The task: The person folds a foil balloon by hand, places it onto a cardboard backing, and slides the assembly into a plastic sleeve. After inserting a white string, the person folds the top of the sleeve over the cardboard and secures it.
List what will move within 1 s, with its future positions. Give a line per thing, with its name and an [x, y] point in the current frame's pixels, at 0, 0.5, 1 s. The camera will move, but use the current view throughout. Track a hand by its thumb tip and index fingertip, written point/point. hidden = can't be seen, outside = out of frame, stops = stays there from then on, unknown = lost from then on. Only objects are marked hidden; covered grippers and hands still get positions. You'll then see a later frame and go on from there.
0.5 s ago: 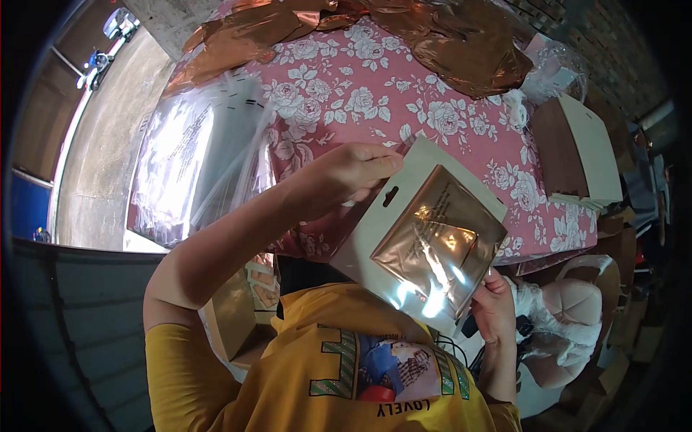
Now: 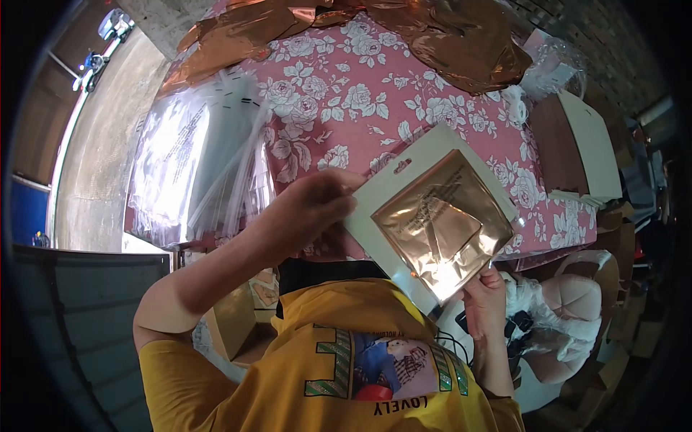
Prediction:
copper foil balloon on cardboard in a clear sleeve: [431, 217] [402, 167] [402, 167]
left hand: [356, 202]/[361, 196] [325, 128]/[325, 108] [387, 230]/[400, 163]
right hand: [465, 270]/[463, 259] [473, 260]/[472, 248] [475, 217]/[479, 182]

